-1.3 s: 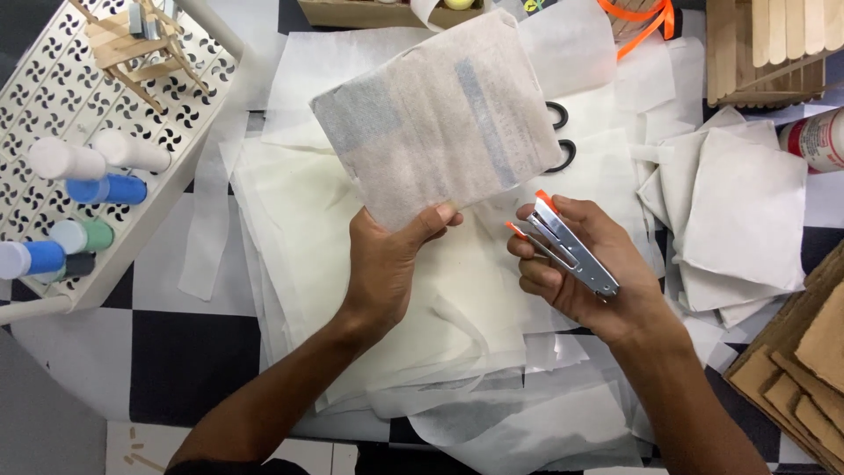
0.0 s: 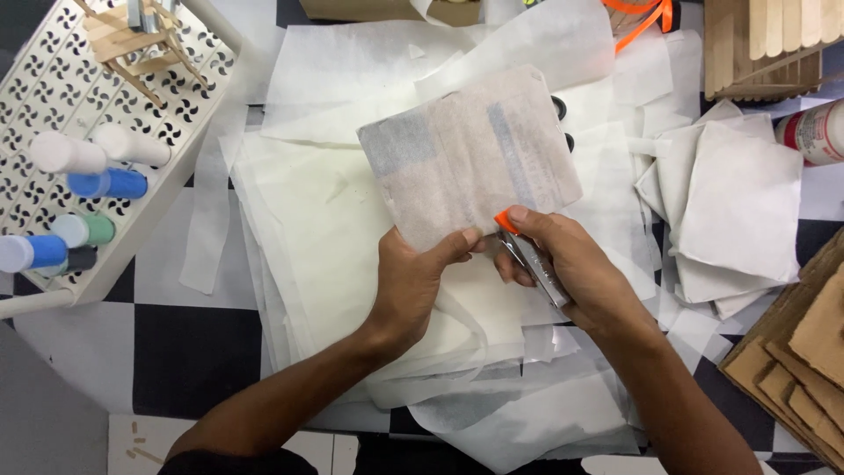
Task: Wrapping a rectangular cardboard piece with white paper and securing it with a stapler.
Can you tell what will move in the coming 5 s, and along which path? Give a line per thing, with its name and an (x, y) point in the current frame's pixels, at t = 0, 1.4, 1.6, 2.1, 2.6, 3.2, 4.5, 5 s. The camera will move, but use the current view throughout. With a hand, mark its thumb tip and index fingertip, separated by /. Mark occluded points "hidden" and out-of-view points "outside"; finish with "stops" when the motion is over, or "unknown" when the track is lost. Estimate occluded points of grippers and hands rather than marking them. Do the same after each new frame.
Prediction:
cardboard piece wrapped in white paper: (471, 157) (460, 177) (465, 172) (455, 150) (489, 116) (534, 108) (504, 154) (516, 168)
metal stapler with orange tip: (533, 260) (529, 270) (531, 273) (546, 262) (619, 214) (659, 202) (526, 276) (540, 282)
left hand: (480, 228)/(462, 213) (470, 241)/(464, 231) (466, 238)/(464, 232) (452, 217)/(448, 212) (459, 199)/(459, 196) (469, 216)/(472, 217) (481, 239)/(486, 226) (483, 241)/(499, 245)
right hand: (503, 205)/(503, 247) (494, 217)/(501, 249) (494, 220)/(511, 254) (539, 197)/(512, 241) (575, 182)/(600, 164) (622, 173)/(647, 143) (509, 225)/(501, 251) (505, 223)/(499, 260)

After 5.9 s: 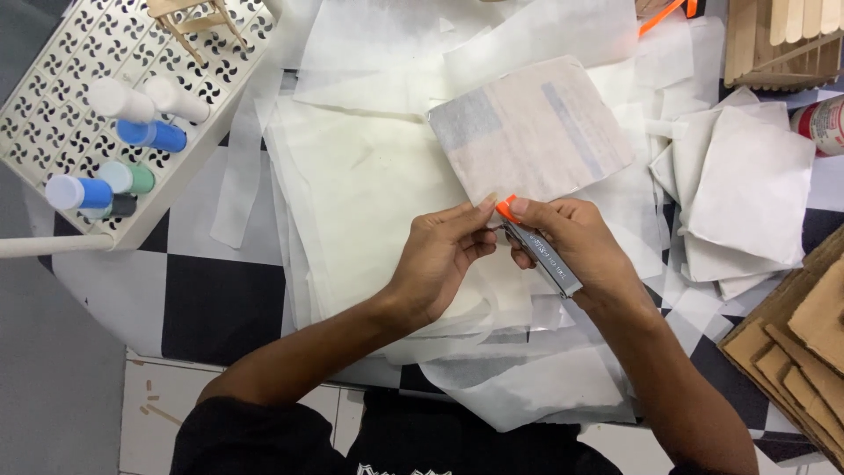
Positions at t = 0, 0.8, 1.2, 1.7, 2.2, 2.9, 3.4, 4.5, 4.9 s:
cardboard piece wrapped in white paper: (530, 136) (535, 131) (538, 128) (532, 122) (508, 116) (508, 116) (515, 122) (521, 135) (522, 133)
metal stapler with orange tip: (539, 248) (538, 258) (540, 257) (554, 243) (589, 267) (618, 252) (599, 249) (559, 235) (551, 245)
left hand: (490, 197)/(508, 214) (507, 200)/(512, 210) (513, 203)/(509, 204) (509, 206)/(512, 224) (490, 192)/(499, 208) (496, 194)/(498, 214) (501, 201)/(503, 220) stops
right hand: (506, 202)/(512, 233) (507, 217)/(514, 247) (507, 219)/(522, 253) (519, 202)/(537, 239) (538, 232)/(528, 214) (564, 212)/(546, 223) (550, 209)/(536, 211) (522, 190)/(527, 214) (514, 202)/(524, 223)

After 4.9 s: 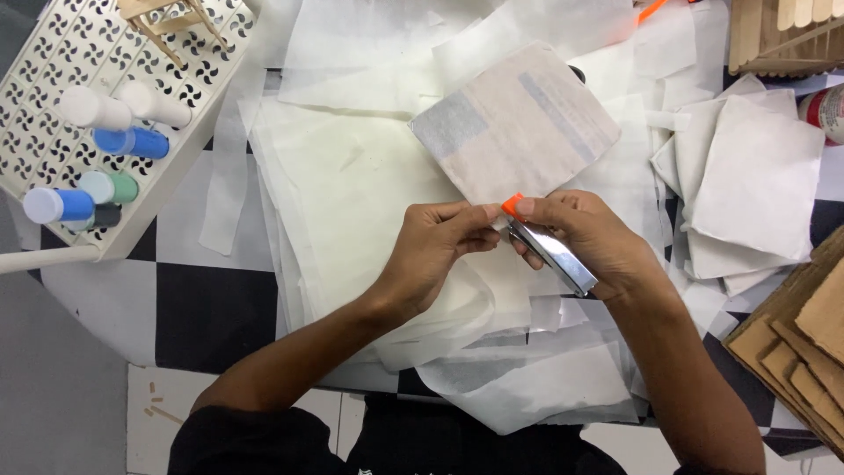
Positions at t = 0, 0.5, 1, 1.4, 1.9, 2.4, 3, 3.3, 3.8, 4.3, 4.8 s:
cardboard piece wrapped in white paper: (516, 132) (518, 136) (523, 140) (525, 140) (528, 142) (526, 140) (528, 140) (527, 142) (514, 150) (515, 150) (485, 134)
metal stapler with orange tip: (549, 248) (548, 248) (548, 248) (553, 241) (550, 246) (545, 252) (544, 253) (546, 254) (542, 268) (552, 251) (611, 240)
left hand: (496, 207)/(507, 216) (494, 206)/(507, 217) (492, 212)/(506, 224) (490, 218)/(499, 230) (489, 221)/(497, 235) (489, 220)/(496, 236) (490, 219)/(493, 240) (486, 214)/(496, 238) (504, 217)/(504, 240) (494, 202)/(505, 240) (480, 192)/(496, 212)
right hand: (509, 204)/(520, 225) (509, 204)/(521, 222) (506, 204)/(512, 229) (513, 200)/(513, 223) (507, 206)/(510, 214) (506, 217)/(512, 211) (507, 219)/(515, 209) (507, 219)/(515, 207) (507, 234)/(509, 222) (508, 208)/(509, 214) (557, 200)/(549, 185)

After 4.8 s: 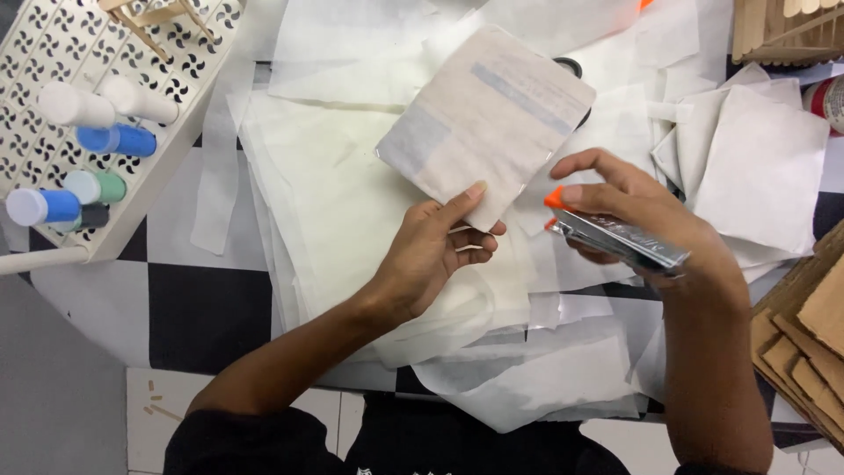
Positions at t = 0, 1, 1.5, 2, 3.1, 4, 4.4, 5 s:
cardboard piece wrapped in white paper: (485, 125) (488, 126) (496, 135) (490, 128) (507, 144) (516, 137) (506, 141) (501, 139)
metal stapler with orange tip: (616, 235) (612, 232) (613, 229) (591, 235) (550, 251) (550, 263) (550, 270) (559, 252)
left hand: (480, 186)/(496, 207) (492, 203)/(480, 218) (503, 212)/(516, 222) (496, 205)/(477, 217) (490, 215)/(494, 229) (509, 209)/(506, 226) (506, 216)/(505, 227) (493, 197)/(503, 220)
right hand: (559, 194)/(551, 179) (562, 188)/(560, 184) (559, 187)/(562, 185) (547, 184)/(564, 194) (508, 216)/(514, 206) (512, 226)/(518, 209) (518, 227)/(524, 207) (519, 209)/(516, 196)

